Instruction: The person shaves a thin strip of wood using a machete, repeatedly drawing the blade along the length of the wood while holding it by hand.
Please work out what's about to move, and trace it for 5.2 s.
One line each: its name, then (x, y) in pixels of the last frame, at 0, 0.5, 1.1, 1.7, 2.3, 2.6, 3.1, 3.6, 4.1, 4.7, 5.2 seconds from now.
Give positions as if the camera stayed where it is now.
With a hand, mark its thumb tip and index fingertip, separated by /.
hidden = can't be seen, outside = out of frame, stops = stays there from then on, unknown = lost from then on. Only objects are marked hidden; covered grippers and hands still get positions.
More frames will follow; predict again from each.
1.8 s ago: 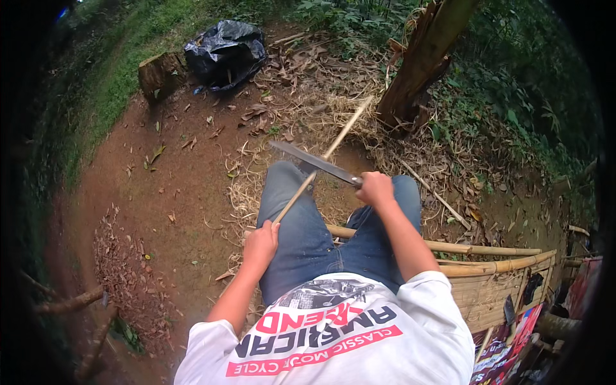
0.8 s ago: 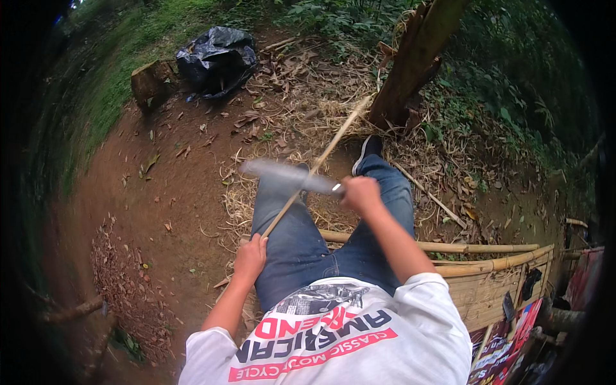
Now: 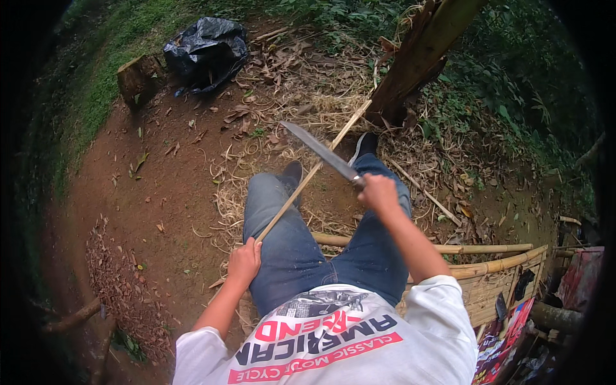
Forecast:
machete: (331, 158) (343, 150) (352, 146) (358, 140) (370, 138) (305, 194) (336, 161) (361, 141) (364, 143) (377, 146) (400, 156)
thin wooden strip: (299, 189) (302, 187) (305, 190) (306, 190) (307, 188) (304, 187) (309, 183) (313, 183) (314, 183) (315, 182) (305, 182)
right hand: (363, 193)/(367, 185) (378, 179)/(381, 172) (382, 175)/(386, 169) (387, 175)/(391, 169) (401, 176)/(404, 171) (354, 202)/(356, 194) (372, 196)/(377, 187) (393, 184)/(397, 176) (398, 184)/(401, 178) (402, 191)/(404, 187) (380, 196)/(383, 203)

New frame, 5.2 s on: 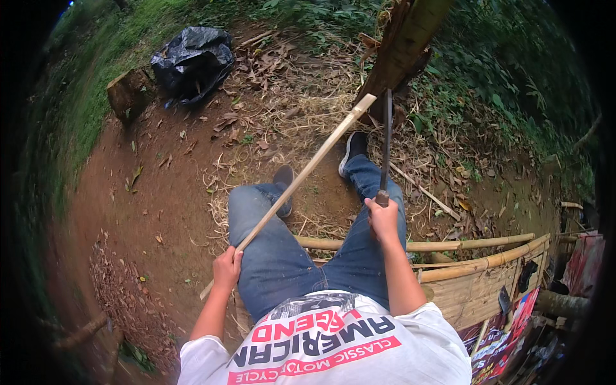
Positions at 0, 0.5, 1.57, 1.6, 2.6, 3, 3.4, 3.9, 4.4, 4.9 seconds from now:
machete: (386, 156) (347, 174) (283, 201) (288, 197) (265, 188) (301, 172) (269, 196) (273, 189) (275, 179) (302, 146)
thin wooden strip: (292, 189) (282, 205) (277, 204) (278, 203) (278, 199) (279, 203) (274, 199) (276, 197) (277, 195) (280, 192)
right hand: (367, 199)/(371, 206) (337, 212)/(344, 219) (309, 212)/(333, 206) (313, 210)/(336, 204) (289, 208)/(312, 205) (322, 188)/(345, 188) (293, 205)/(317, 202) (295, 203)/(319, 200) (294, 197)/(316, 196) (318, 170)/(338, 175)

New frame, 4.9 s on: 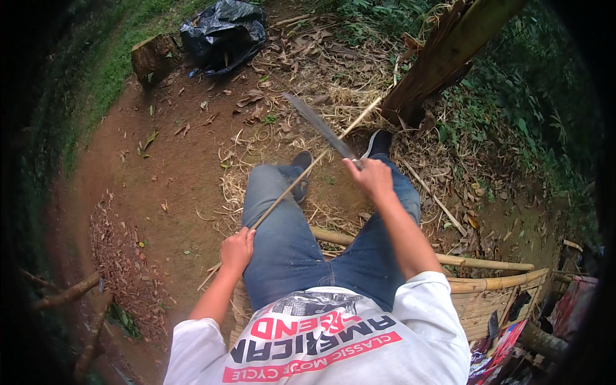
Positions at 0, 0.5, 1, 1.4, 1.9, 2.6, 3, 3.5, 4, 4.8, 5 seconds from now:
machete: (330, 136) (311, 158) (313, 137) (360, 114) (307, 168) (367, 122) (304, 178) (418, 120) (301, 180) (365, 126) (336, 132)
left hand: (253, 230)/(247, 238) (250, 232)/(246, 238) (252, 231)/(247, 238) (248, 230)/(243, 238) (245, 235)/(239, 240) (248, 232)/(242, 239) (250, 232)/(244, 238) (252, 230)/(248, 237) (257, 236)/(249, 242) (257, 228)/(250, 243) (266, 224)/(253, 237)
right hand: (344, 163)/(361, 171) (337, 176)/(360, 174) (333, 163)/(350, 166) (376, 135)/(396, 147) (332, 185)/(357, 178) (380, 148)/(396, 159) (330, 199)/(353, 194) (418, 156)/(419, 177) (316, 214)/(326, 225) (371, 150)/(379, 166) (356, 165)/(367, 178)

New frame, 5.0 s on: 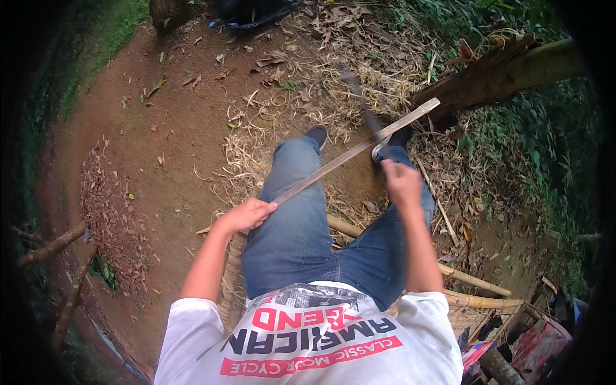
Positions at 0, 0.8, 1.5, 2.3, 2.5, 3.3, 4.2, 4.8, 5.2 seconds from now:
machete: (370, 119) (299, 152) (374, 122) (386, 116) (373, 123) (362, 139) (327, 155) (358, 132) (392, 131)
thin wooden strip: (329, 167) (327, 168) (322, 167) (320, 162) (319, 164) (320, 164) (318, 158) (320, 161) (343, 179)
left hand: (276, 204)/(259, 217) (275, 205)/(258, 218) (276, 204)/(265, 222) (275, 202)/(258, 218) (275, 203)/(258, 219) (276, 198)/(258, 216) (274, 196)/(255, 213) (276, 196)/(259, 216) (285, 220)/(271, 209)
right hand: (384, 161)/(390, 175) (324, 187)/(340, 190) (383, 164)/(391, 166) (382, 166)/(383, 162) (391, 170)/(391, 161) (377, 183)/(376, 176) (357, 194)/(357, 188) (340, 178)/(345, 178) (351, 172)/(353, 171)

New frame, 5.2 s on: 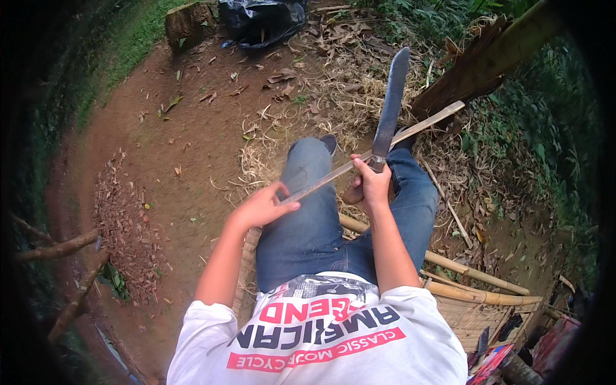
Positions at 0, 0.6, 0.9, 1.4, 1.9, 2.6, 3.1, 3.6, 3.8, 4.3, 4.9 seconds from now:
machete: (388, 120) (377, 133) (372, 144) (338, 160) (355, 144) (357, 145) (327, 167) (360, 142) (332, 164) (317, 179) (318, 178)
thin wooden strip: (348, 167) (330, 168) (329, 168) (330, 165) (328, 167) (326, 166) (327, 164) (330, 160) (325, 163) (323, 161) (321, 158)
left hand: (296, 206)/(283, 200) (261, 229)/(252, 233) (258, 228)/(251, 231) (261, 226)/(253, 229) (258, 227)/(251, 231) (260, 225)/(252, 230) (260, 223)/(253, 229) (265, 222)/(257, 228) (264, 220)/(255, 228) (269, 220)/(262, 227) (277, 214)/(269, 225)
right hand: (355, 160)/(357, 160) (370, 182)/(374, 179) (379, 191)/(381, 184) (359, 201)/(358, 192) (376, 187)/(375, 177) (370, 191)/(370, 181) (357, 203)/(354, 191) (365, 195)/(363, 187) (363, 200)/(361, 191) (348, 212)/(348, 204) (351, 213)/(346, 203)

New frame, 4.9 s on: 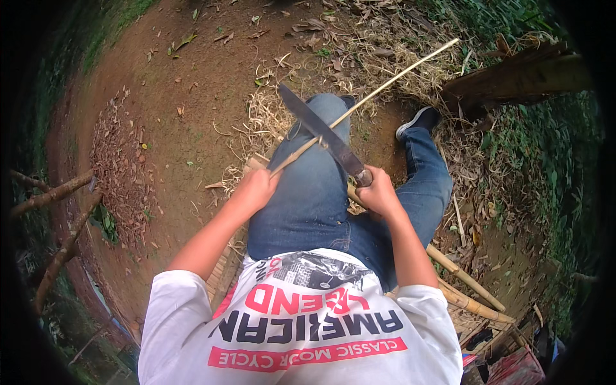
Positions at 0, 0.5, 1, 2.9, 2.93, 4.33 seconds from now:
machete: (332, 141) (350, 125) (342, 131) (326, 149) (338, 142) (415, 128)
left hand: (280, 173)/(268, 183) (285, 172)/(272, 185) (286, 173)/(274, 185) (283, 178)/(274, 186) (282, 178)/(273, 185) (266, 190)/(252, 210)
right hand: (361, 186)/(358, 173) (363, 181)/(361, 170) (358, 185)/(355, 169) (356, 200)/(354, 180) (360, 195)/(359, 176) (392, 178)/(400, 181)

